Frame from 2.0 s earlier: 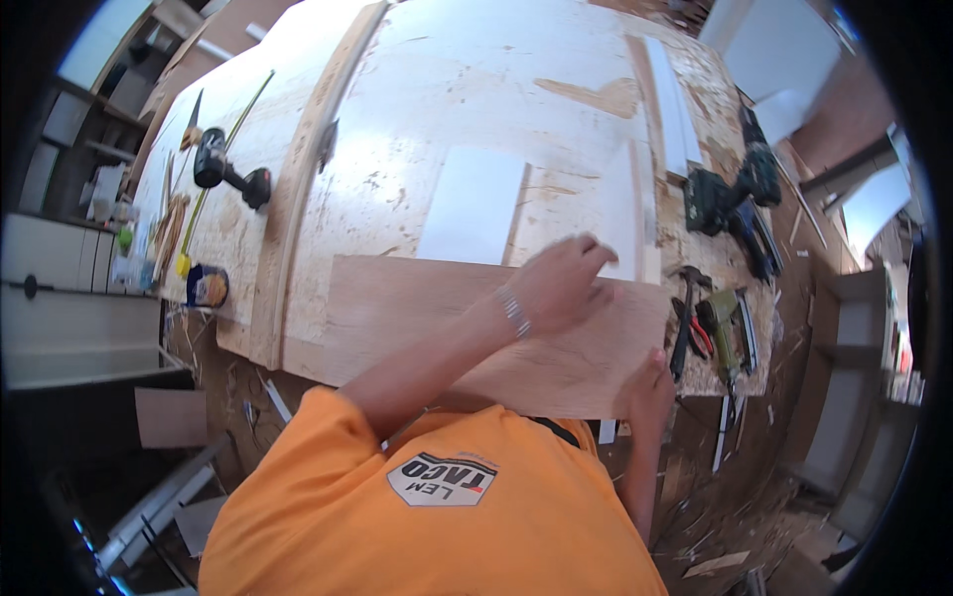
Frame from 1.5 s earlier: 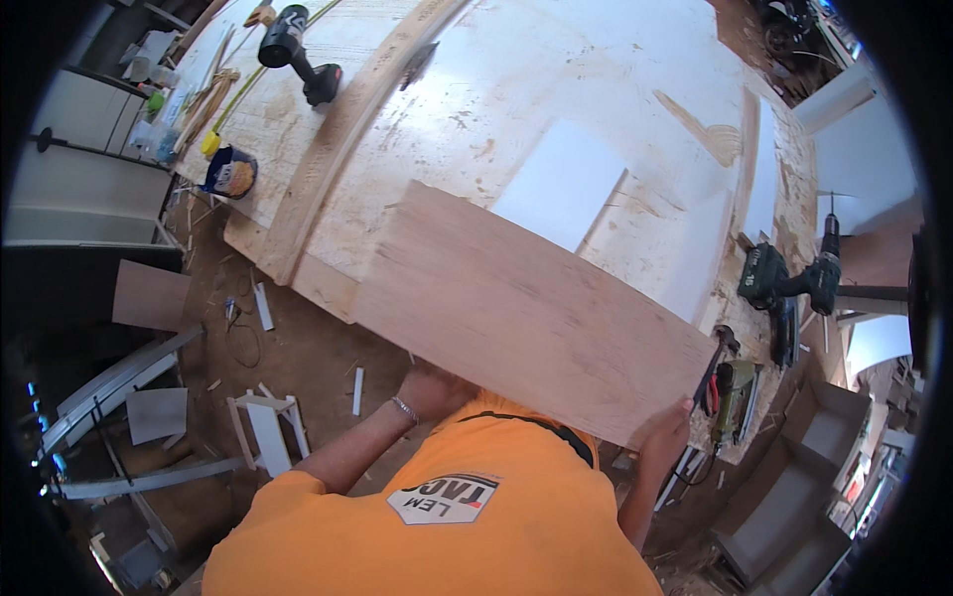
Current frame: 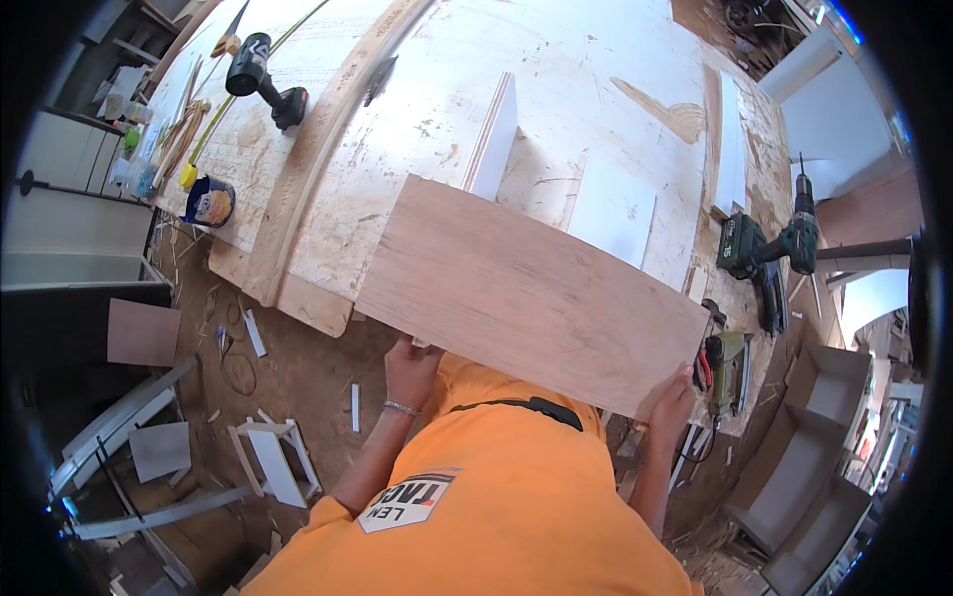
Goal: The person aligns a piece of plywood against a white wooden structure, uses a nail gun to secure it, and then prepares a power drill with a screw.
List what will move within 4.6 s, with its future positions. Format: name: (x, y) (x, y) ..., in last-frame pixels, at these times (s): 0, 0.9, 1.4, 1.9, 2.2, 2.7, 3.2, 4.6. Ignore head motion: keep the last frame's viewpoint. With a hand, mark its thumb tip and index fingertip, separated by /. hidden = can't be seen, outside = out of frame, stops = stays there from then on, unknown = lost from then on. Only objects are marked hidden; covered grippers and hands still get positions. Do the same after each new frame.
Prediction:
brown plywood panel: (529, 295) (542, 302) (540, 296) (533, 295) (538, 293) (552, 299) (553, 307) (607, 352)
white laminated board: (488, 156) (512, 147) stops
white laminated board: (610, 218) (610, 218) (606, 214) (606, 213) (615, 210) (673, 243) (692, 260) (726, 265)
left hand: (443, 342)/(431, 327) (563, 360)/(554, 339) (556, 347)/(542, 325) (542, 367)/(533, 376) (544, 371)/(537, 373) (599, 413)/(585, 397) (608, 426)/(604, 411) (694, 376)/(682, 351)
right hand: (689, 371)/(678, 371) (694, 363)/(680, 366) (685, 352)/(670, 353) (685, 348)/(668, 351) (690, 345)/(671, 348) (695, 356)/(680, 356) (685, 364)/(668, 364) (587, 429)/(615, 417)

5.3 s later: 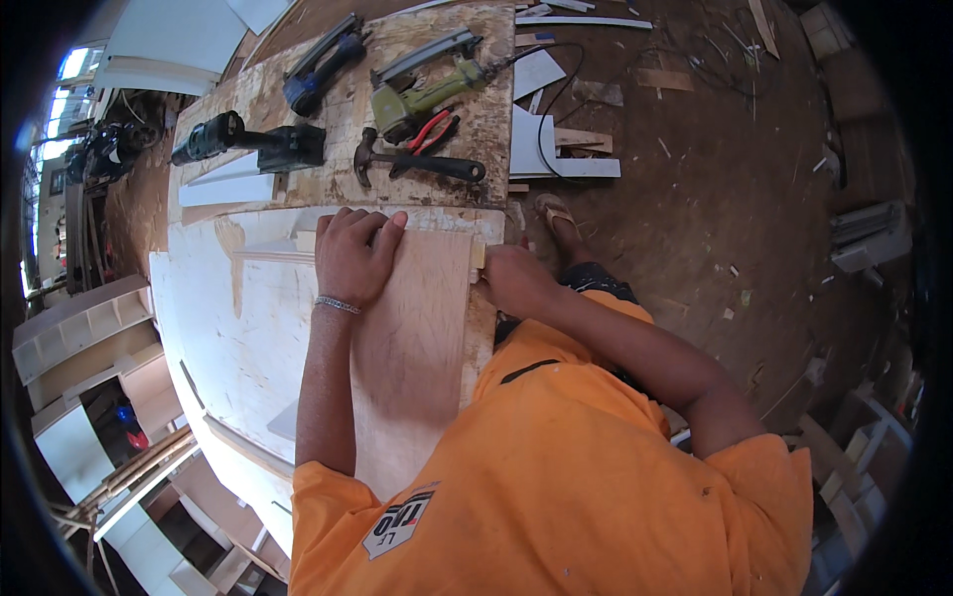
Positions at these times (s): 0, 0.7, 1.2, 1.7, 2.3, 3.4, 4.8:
left hand: (400, 219)/(385, 230) (398, 223)/(383, 234) (394, 223)/(381, 233) (414, 231)/(394, 232) (425, 242)/(402, 242) stops
right hand: (479, 284)/(480, 271) (495, 284)/(478, 221) (466, 289)/(448, 229) (468, 281)/(449, 225) (484, 283)/(472, 233) (473, 286)/(461, 236) (481, 275)/(461, 230)

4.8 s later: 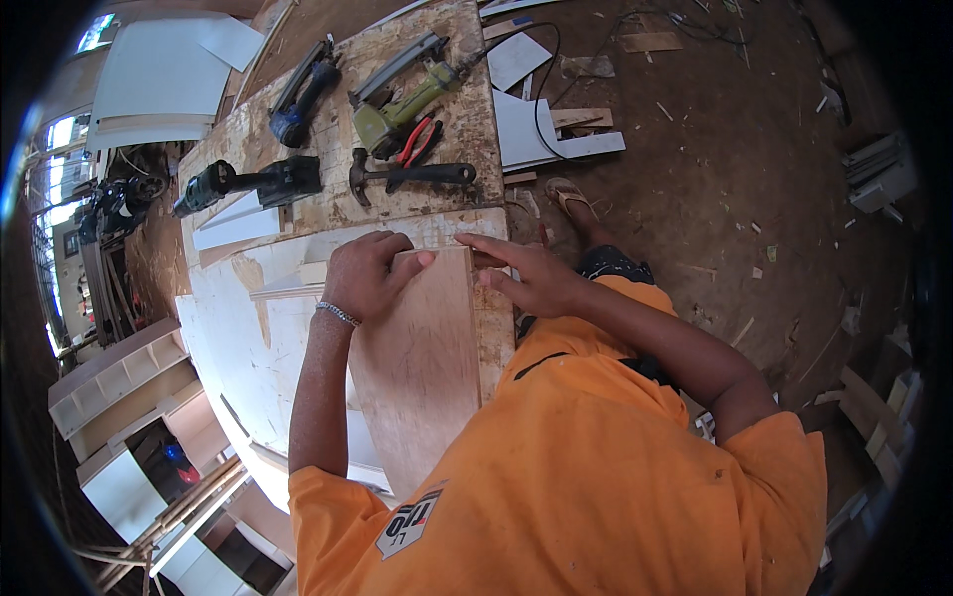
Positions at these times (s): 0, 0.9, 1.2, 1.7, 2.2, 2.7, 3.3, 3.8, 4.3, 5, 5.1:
right hand: (485, 277)/(458, 236) (482, 298)/(459, 243) (479, 295)/(453, 240) (476, 290)/(455, 235) (478, 289)/(457, 238) (479, 287)/(456, 233) (475, 270)/(453, 244) (479, 291)/(454, 245) stops

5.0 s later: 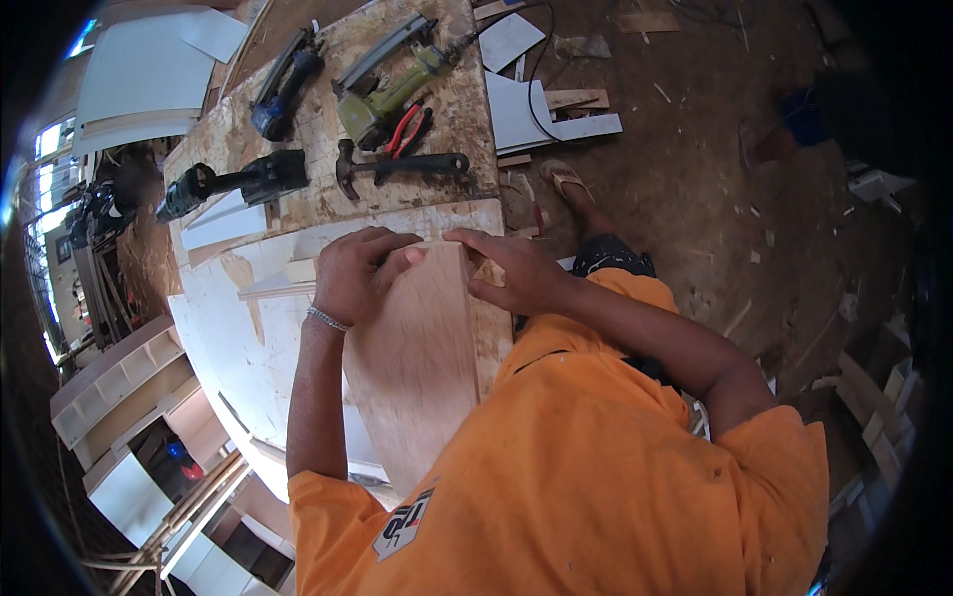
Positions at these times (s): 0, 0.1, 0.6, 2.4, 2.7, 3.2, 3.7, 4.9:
right hand: (470, 287)/(447, 233) (473, 291)/(448, 234) (479, 305)/(462, 248) (471, 267)/(449, 246) (470, 269)/(449, 245) (475, 285)/(446, 243) (475, 285)/(448, 245) (470, 277)/(445, 241)

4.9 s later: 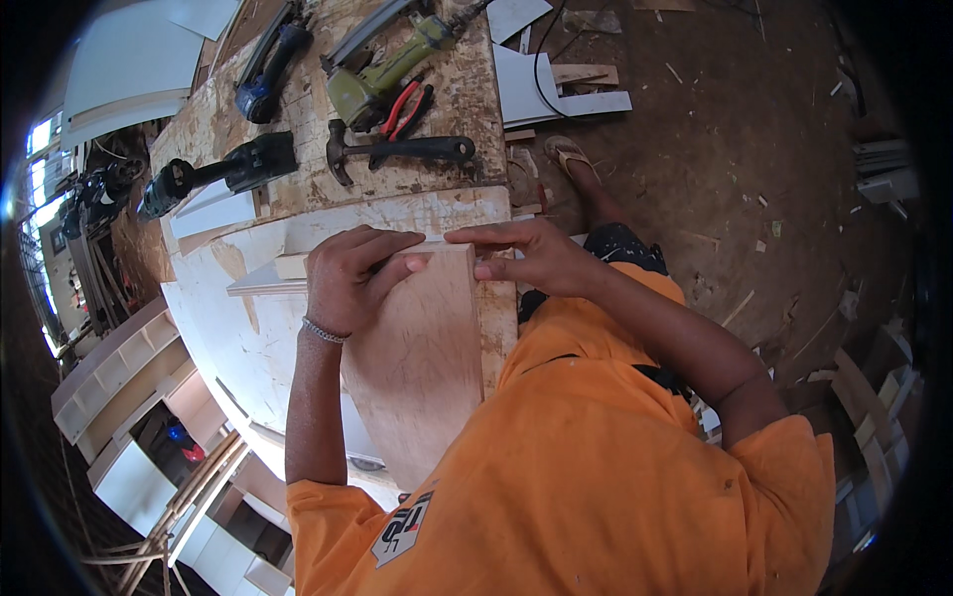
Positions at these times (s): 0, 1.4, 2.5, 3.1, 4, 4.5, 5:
brown plywood panel: (414, 361) (414, 362) (435, 369) (446, 365) (438, 368) (407, 370) (411, 379)
green pneumatic nail gun: (384, 66) (380, 64) (491, 305) (480, 324) (429, 44) (386, 32) (384, 33)
left hand: (415, 259)/(411, 238) (428, 265)/(417, 242) (430, 241)/(414, 218) (436, 239)/(416, 216) (424, 239)/(409, 228) (446, 270)/(417, 265) (446, 267)/(417, 248)
right hand: (476, 278)/(448, 236) (407, 76)/(382, 66) (517, 325)/(522, 252) (501, 332)/(490, 269) (471, 79)/(438, 35) (428, 38)/(385, 40) (469, 270)/(437, 252)

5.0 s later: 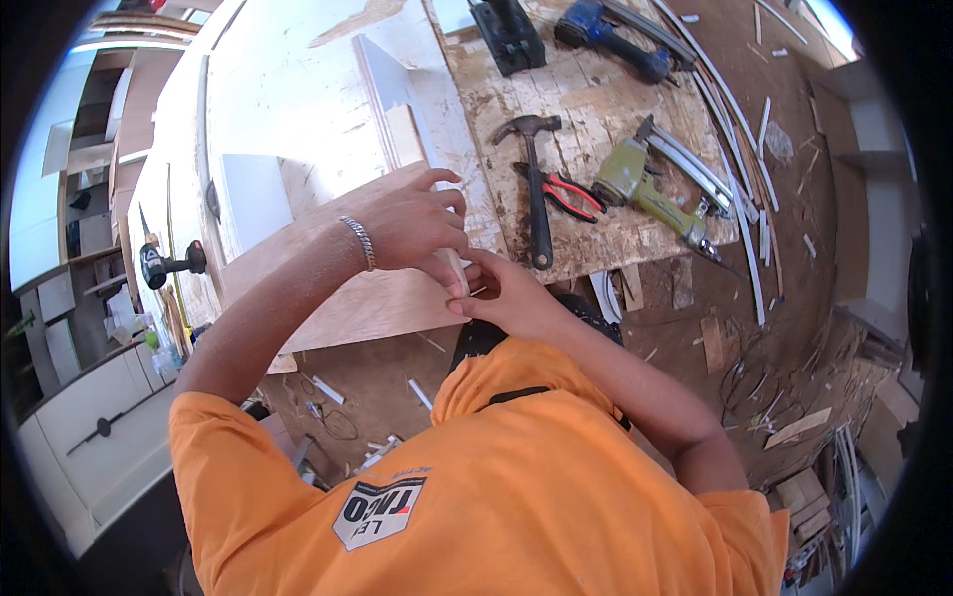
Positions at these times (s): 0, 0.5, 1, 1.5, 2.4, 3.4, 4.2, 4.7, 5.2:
narrow wooden strip: (407, 142) (408, 140) (408, 139) (411, 145) (422, 167) (417, 155) (470, 202) (441, 221) (433, 214)
left hand: (452, 292)/(458, 249) (448, 190)/(388, 177) (448, 187)/(397, 181) (435, 193)/(392, 184) (431, 187)/(391, 177) (431, 187)/(393, 182) (443, 185)/(390, 176) (428, 233)/(387, 192) (444, 237)/(398, 188)
right hand: (454, 308)/(456, 258) (464, 303)/(470, 249) (461, 306)/(470, 252) (451, 304)/(458, 261) (449, 297)/(453, 265) (465, 294)/(471, 251) (462, 214)/(476, 184) (453, 249)/(436, 240) (450, 234)/(443, 218)

